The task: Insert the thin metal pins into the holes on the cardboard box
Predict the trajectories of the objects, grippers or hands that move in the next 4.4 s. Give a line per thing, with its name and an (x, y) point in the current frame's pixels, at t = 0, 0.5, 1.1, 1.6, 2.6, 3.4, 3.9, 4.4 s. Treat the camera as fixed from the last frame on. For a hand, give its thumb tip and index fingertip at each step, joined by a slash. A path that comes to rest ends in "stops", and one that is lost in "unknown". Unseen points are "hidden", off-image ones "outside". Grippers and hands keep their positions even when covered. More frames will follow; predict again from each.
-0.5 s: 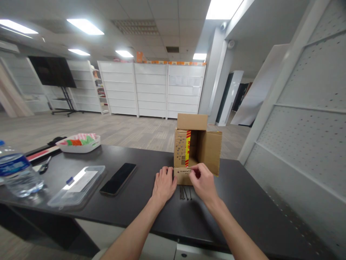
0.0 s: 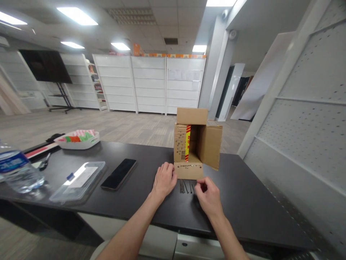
thin metal pin: (195, 182) (191, 185) (189, 187) hidden hidden hidden hidden hidden
left hand: (173, 173)/(174, 173) (175, 181)/(175, 186) (176, 182)/(178, 184) (177, 183)/(179, 184) (178, 183)/(181, 184) (178, 183)/(181, 184) (177, 183)/(180, 184) (177, 182)/(178, 184)
right hand: (199, 184)/(198, 185) (195, 189)/(194, 190) (193, 187)/(189, 186) (193, 190)/(187, 186) (187, 190)/(184, 186) (188, 192)/(184, 186) (187, 191)/(184, 186) (189, 188)/(186, 185)

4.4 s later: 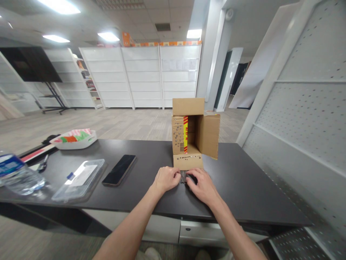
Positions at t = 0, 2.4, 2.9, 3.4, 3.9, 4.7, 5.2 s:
right hand: (189, 178)/(186, 176) (209, 163)/(207, 165) (214, 159)/(211, 161) (212, 158)/(211, 160) (209, 161)/(207, 162) (194, 160)/(192, 159) (193, 159)/(192, 156)

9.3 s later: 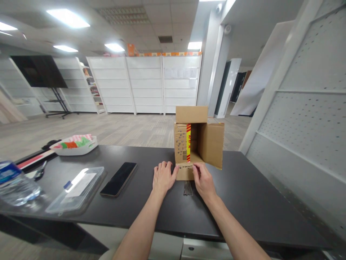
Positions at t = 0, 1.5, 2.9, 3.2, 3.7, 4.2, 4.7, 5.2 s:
thin metal pin: (191, 165) (190, 167) (192, 172) (191, 175) (192, 180) (192, 184) (191, 186) hidden
right hand: (195, 169)/(191, 166) (193, 170)/(191, 169) (195, 174)/(193, 174) (195, 176)/(193, 177) (195, 180)/(193, 181) (195, 184)/(194, 186) (197, 188)/(194, 187) (196, 189)/(195, 189)

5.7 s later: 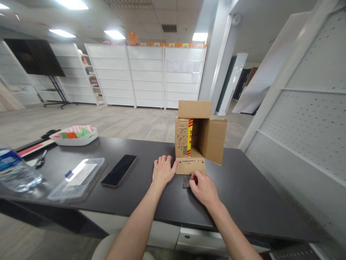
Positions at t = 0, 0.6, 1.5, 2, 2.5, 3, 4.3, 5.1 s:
right hand: (195, 181)/(193, 181) (195, 180)/(192, 179) (196, 179)/(190, 178) (196, 178)/(190, 178) (197, 174)/(193, 169) (198, 164)/(198, 161) (198, 161)/(198, 163) (202, 162)/(203, 162)

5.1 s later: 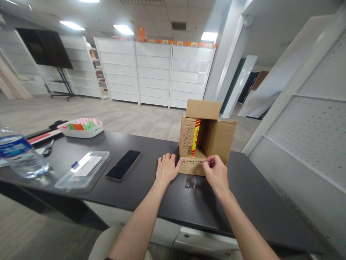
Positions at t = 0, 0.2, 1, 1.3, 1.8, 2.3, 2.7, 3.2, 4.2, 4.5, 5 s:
thin metal pin: (203, 162) (203, 169) (200, 179) (198, 182) (194, 181) (194, 181) (194, 181) (193, 182) hidden hidden hidden
right hand: (206, 163)/(207, 163) (206, 169)/(208, 169) (203, 180)/(204, 182) (202, 182)/(203, 184) (198, 185)/(197, 187) (197, 185)/(195, 186) (197, 185)/(194, 187) (196, 187)/(193, 186) (196, 188)/(191, 183) stops

